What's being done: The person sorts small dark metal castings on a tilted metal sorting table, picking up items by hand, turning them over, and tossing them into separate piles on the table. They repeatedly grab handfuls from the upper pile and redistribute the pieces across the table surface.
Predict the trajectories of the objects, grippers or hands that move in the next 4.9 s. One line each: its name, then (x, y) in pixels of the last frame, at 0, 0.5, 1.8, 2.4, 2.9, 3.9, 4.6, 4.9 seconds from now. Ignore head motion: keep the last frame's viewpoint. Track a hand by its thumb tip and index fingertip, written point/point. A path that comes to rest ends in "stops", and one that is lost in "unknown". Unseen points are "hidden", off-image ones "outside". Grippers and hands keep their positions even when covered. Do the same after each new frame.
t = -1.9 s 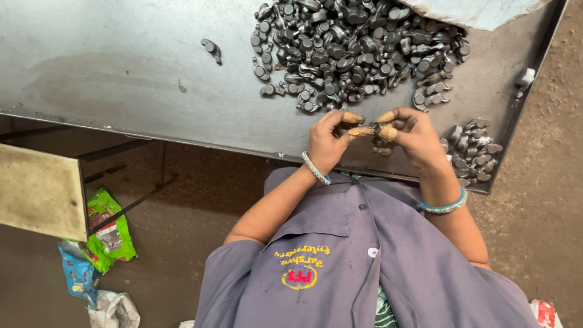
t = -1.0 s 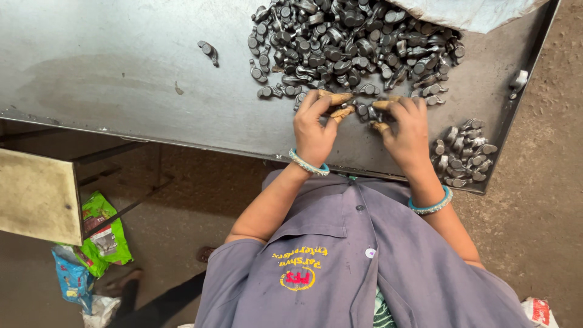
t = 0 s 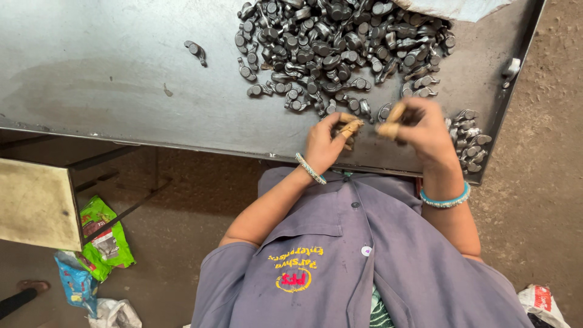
dark metal casting: hidden hidden (363, 88) (385, 109) hidden hidden hidden hidden
dark metal casting: hidden hidden (352, 107) (357, 118) (356, 118) (419, 69) hidden hidden
dark metal casting: hidden hidden hidden hidden hidden (329, 108) (356, 118) (362, 118)
left hand: (353, 126)/(357, 118) (350, 121)/(342, 100) (348, 127)/(348, 97) (349, 129)/(355, 109) (334, 125)/(335, 107) (332, 128)/(327, 102) (350, 130)/(357, 110) (354, 130)/(363, 110)
right hand: (389, 123)/(396, 114) (367, 116)/(375, 98) (370, 94)/(369, 77) (392, 117)/(391, 101) (363, 125)/(369, 97) (419, 98)/(434, 75) (392, 123)/(401, 105) (387, 131)/(393, 110)

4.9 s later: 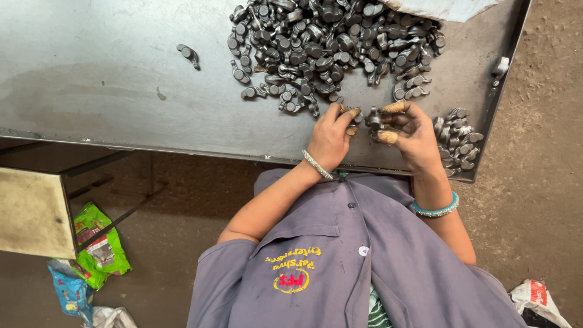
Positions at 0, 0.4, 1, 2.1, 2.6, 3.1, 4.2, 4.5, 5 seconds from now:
dark metal casting: hidden hidden hidden hidden (379, 108) (387, 82) hidden hidden hidden
dark metal casting: hidden hidden hidden hidden hidden hidden (385, 113) (379, 98) hidden
left hand: (348, 130)/(357, 110) (341, 131)/(345, 105) (335, 116)/(336, 101) (318, 122)/(297, 93) (339, 128)/(330, 100) (333, 130)/(325, 103) (330, 129)/(324, 105) (331, 129)/(324, 102) (321, 123)/(312, 96)
right hand: (382, 131)/(387, 110) (379, 134)/(382, 115) (365, 124)/(373, 106) (335, 103)/(338, 84) (377, 97)/(378, 94) (371, 99)/(382, 77) (391, 115)/(383, 105) (380, 110)/(386, 90) (345, 119)/(356, 95)

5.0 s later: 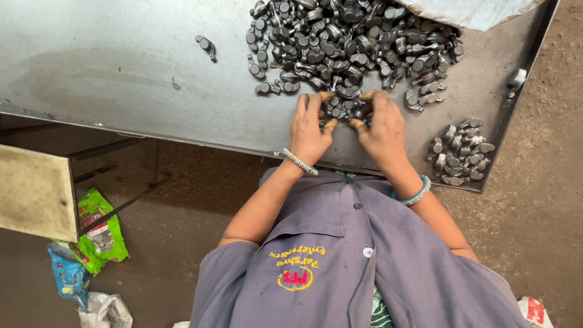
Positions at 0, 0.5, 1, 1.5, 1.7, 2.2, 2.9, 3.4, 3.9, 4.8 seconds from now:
dark metal casting: (361, 109) (390, 120) (397, 114) hidden hidden hidden hidden hidden hidden hidden
dark metal casting: hidden hidden hidden hidden hidden (367, 127) (391, 122) (418, 28) hidden hidden
dark metal casting: hidden hidden hidden hidden hidden (349, 130) (346, 126) (344, 130) (349, 127) (368, 125)
dark metal casting: hidden hidden (352, 98) (352, 98) (352, 98) (352, 98) (352, 98) (352, 98) (369, 97) hidden
left hand: (330, 124)/(324, 96) (328, 118)/(323, 97) (343, 119)/(335, 105) (352, 118)/(353, 108) (354, 117)/(358, 110) (347, 112)/(338, 106) (350, 135)/(349, 112) (347, 139)/(346, 121) (345, 134)/(344, 120) (354, 124)/(354, 117)
right hand: (354, 122)/(368, 98) (405, 122)/(396, 104) (401, 117)/(404, 101) (379, 119)/(373, 112) (384, 115)/(376, 114) (384, 124)/(400, 95) (404, 118)/(403, 107) (397, 80)/(410, 68) (368, 110)/(376, 93) (376, 125)/(380, 116)

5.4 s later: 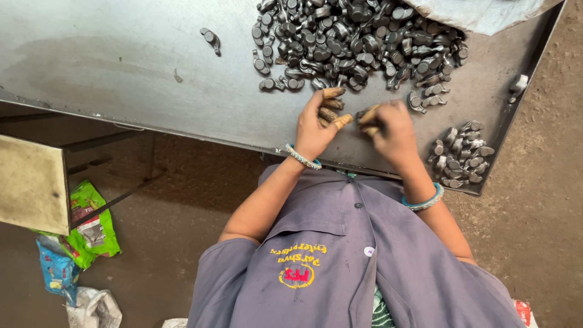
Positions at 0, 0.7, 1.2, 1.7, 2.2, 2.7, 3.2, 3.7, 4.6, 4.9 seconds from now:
dark metal casting: (363, 117) (377, 114) (377, 104) hidden hidden hidden hidden hidden hidden hidden
dark metal casting: hidden hidden hidden hidden hidden (383, 121) (379, 145) hidden hidden hidden
left hand: (350, 117)/(339, 89) (367, 125)/(362, 103) (353, 113)/(346, 82) (323, 95)/(314, 50) (354, 124)/(343, 80) (365, 125)/(374, 111) (364, 146)/(363, 121) (349, 126)/(352, 97) (337, 116)/(342, 90) (332, 117)/(334, 93)
right hand: (365, 128)/(366, 117) (388, 114)/(385, 96) (391, 92)/(393, 80) (351, 78)/(350, 53) (382, 111)/(392, 93) (400, 116)/(390, 113) (387, 139)/(388, 130) (386, 128)/(391, 112) (371, 154)/(382, 135) (374, 141)/(386, 129)

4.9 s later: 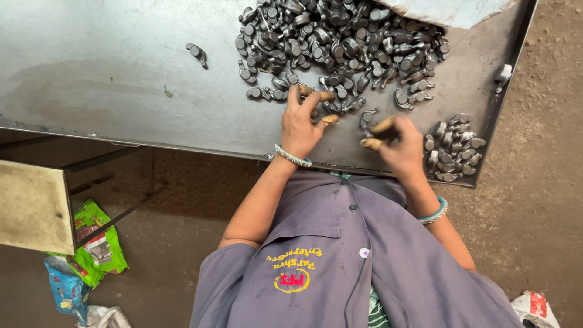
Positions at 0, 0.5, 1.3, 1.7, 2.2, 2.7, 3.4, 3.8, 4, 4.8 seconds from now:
dark metal casting: (373, 134) (388, 124) hidden hidden hidden hidden hidden hidden hidden hidden
dark metal casting: (368, 116) (368, 116) (366, 113) (383, 120) (424, 75) hidden hidden hidden hidden hidden
dark metal casting: hidden hidden hidden (355, 105) (355, 111) (363, 118) hidden hidden hidden hidden
dark metal casting: hidden hidden hidden hidden hidden hidden hidden (354, 104) (354, 104) (392, 100)
left hand: (324, 120)/(323, 96) (330, 121)/(327, 98) (340, 122)/(338, 102) (349, 121)/(351, 109) (343, 113)/(346, 103) (351, 115)/(356, 110) (334, 106)/(320, 71) (328, 104)/(328, 95) (332, 103)/(337, 98) (333, 115)/(327, 102)
right hand: (366, 140)/(378, 127) (395, 123)/(387, 110) (359, 123)/(374, 110) (395, 117)/(387, 105) (417, 94)/(426, 69) (376, 114)/(366, 107) (354, 101)/(353, 74) (368, 121)/(365, 105) (365, 127)/(368, 104) (384, 100)/(395, 90)

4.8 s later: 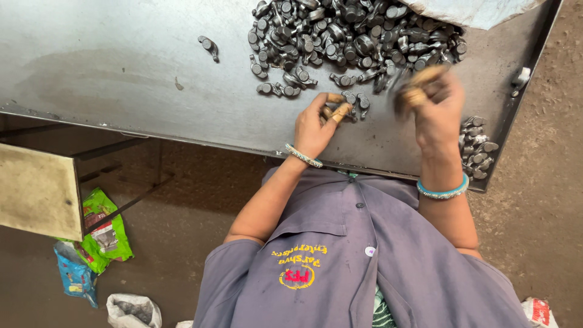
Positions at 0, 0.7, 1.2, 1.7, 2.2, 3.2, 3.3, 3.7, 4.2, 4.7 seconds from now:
dark metal casting: hidden (366, 130) (397, 124) (391, 138) hidden hidden hidden hidden hidden hidden
dark metal casting: hidden (349, 100) (359, 110) (364, 108) (365, 114) (386, 84) hidden hidden hidden hidden
dark metal casting: hidden (344, 112) (349, 116) (347, 115) (347, 115) (347, 115) (361, 114) (380, 115) (376, 124) (413, 77)
dark metal casting: hidden hidden hidden hidden hidden (346, 81) (346, 81) (353, 95) (362, 109) (362, 109)
left hand: (343, 114)/(337, 100) (345, 125)/(339, 90) (359, 134)/(363, 95) (346, 128)/(343, 91) (341, 129)/(340, 95) (338, 106)/(339, 82) (332, 104)/(336, 74) (344, 110)/(350, 84) (364, 133)/(363, 121) (347, 125)/(341, 112)
right hand: (396, 100)/(408, 90) (372, 140)/(373, 122) (411, 125)/(399, 110) (386, 136)/(385, 123) (374, 121)/(376, 107) (390, 110)/(402, 87) (361, 125)/(369, 103) (387, 123)/(400, 101) (385, 129)/(384, 114) (399, 94)/(417, 77)

